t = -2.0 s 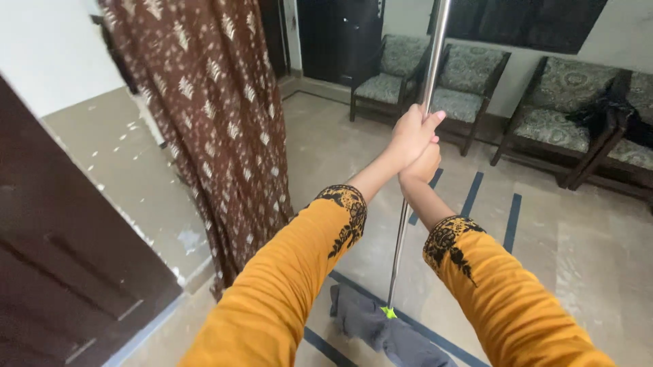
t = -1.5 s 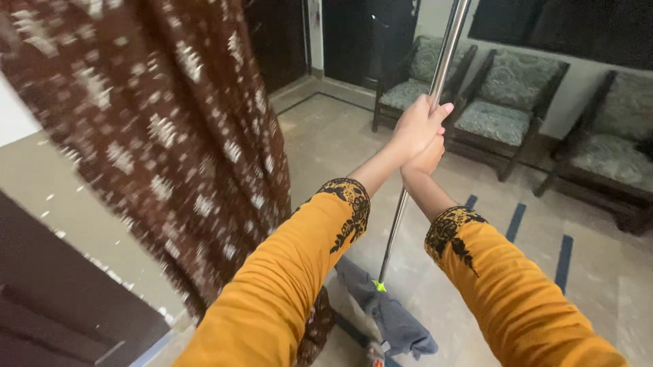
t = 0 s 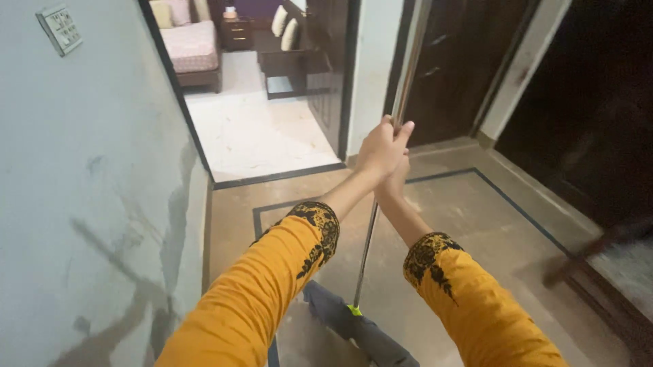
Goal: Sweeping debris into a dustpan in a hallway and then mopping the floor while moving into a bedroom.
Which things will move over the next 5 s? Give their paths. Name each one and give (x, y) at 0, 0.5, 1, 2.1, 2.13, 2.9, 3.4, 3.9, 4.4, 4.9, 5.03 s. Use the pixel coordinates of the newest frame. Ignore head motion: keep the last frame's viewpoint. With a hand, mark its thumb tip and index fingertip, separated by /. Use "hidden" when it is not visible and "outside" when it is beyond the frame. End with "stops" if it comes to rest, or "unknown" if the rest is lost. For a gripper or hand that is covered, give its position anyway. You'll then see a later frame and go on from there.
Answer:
mop with steel pole, green grip and grey cloth: (374, 209) (314, 139) (270, 95) (242, 43) (241, 42) (231, 29) (219, 18) (209, 16) (214, 18) (226, 20) (231, 20)
left hand: (410, 123)/(398, 134) (324, 66)/(319, 77) (268, 32)/(269, 41) outside/(237, 4) outside/(237, 4) outside outside outside outside outside outside
right hand: (385, 145)/(380, 146) (314, 91)/(311, 93) (257, 52)/(262, 60) (230, 14)/(234, 19) (229, 13)/(233, 18) (223, 2)/(227, 7) outside/(217, 0) outside outside/(211, 0) outside/(225, 4) (228, 3)/(231, 7)

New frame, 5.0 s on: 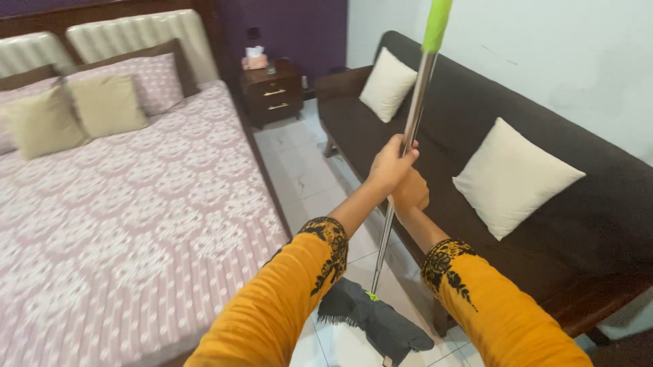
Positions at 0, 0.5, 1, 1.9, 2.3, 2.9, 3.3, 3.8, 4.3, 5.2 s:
mop with steel pole, green grip and grey cloth: (390, 214) (408, 213) (427, 200) (433, 192) (432, 194) (441, 177) (448, 160) stops
left hand: (418, 152)/(412, 148) (435, 163)/(435, 156) (450, 154)/(434, 137) (451, 154)/(436, 142) (465, 144)/(450, 133) (459, 141)/(454, 130) (516, 154)/(516, 143) outside outside outside
right hand: (394, 168)/(400, 177) (421, 174)/(428, 179) (444, 158)/(443, 161) (442, 148)/(450, 154) (451, 146)/(454, 148) (471, 139)/(476, 149) (554, 168)/(562, 175) outside outside outside

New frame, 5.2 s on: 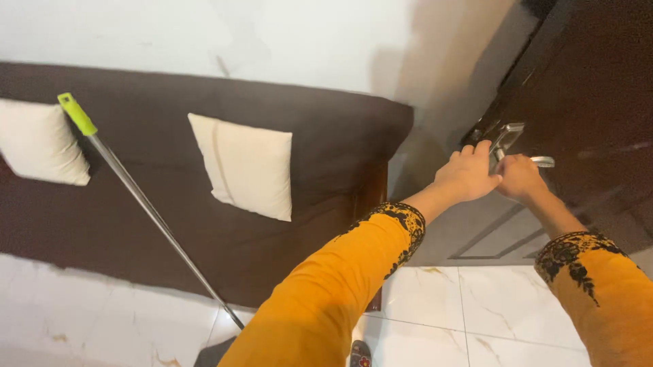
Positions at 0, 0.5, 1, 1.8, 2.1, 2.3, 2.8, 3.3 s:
dark brown panelled door with metal handle: (576, 153) (599, 221) outside outside outside outside outside outside
left hand: (498, 181)/(483, 140) (615, 258)/(608, 209) outside outside outside unknown
right hand: (492, 181)/(499, 176) (532, 302)/(526, 288) outside/(601, 345) outside outside outside unknown

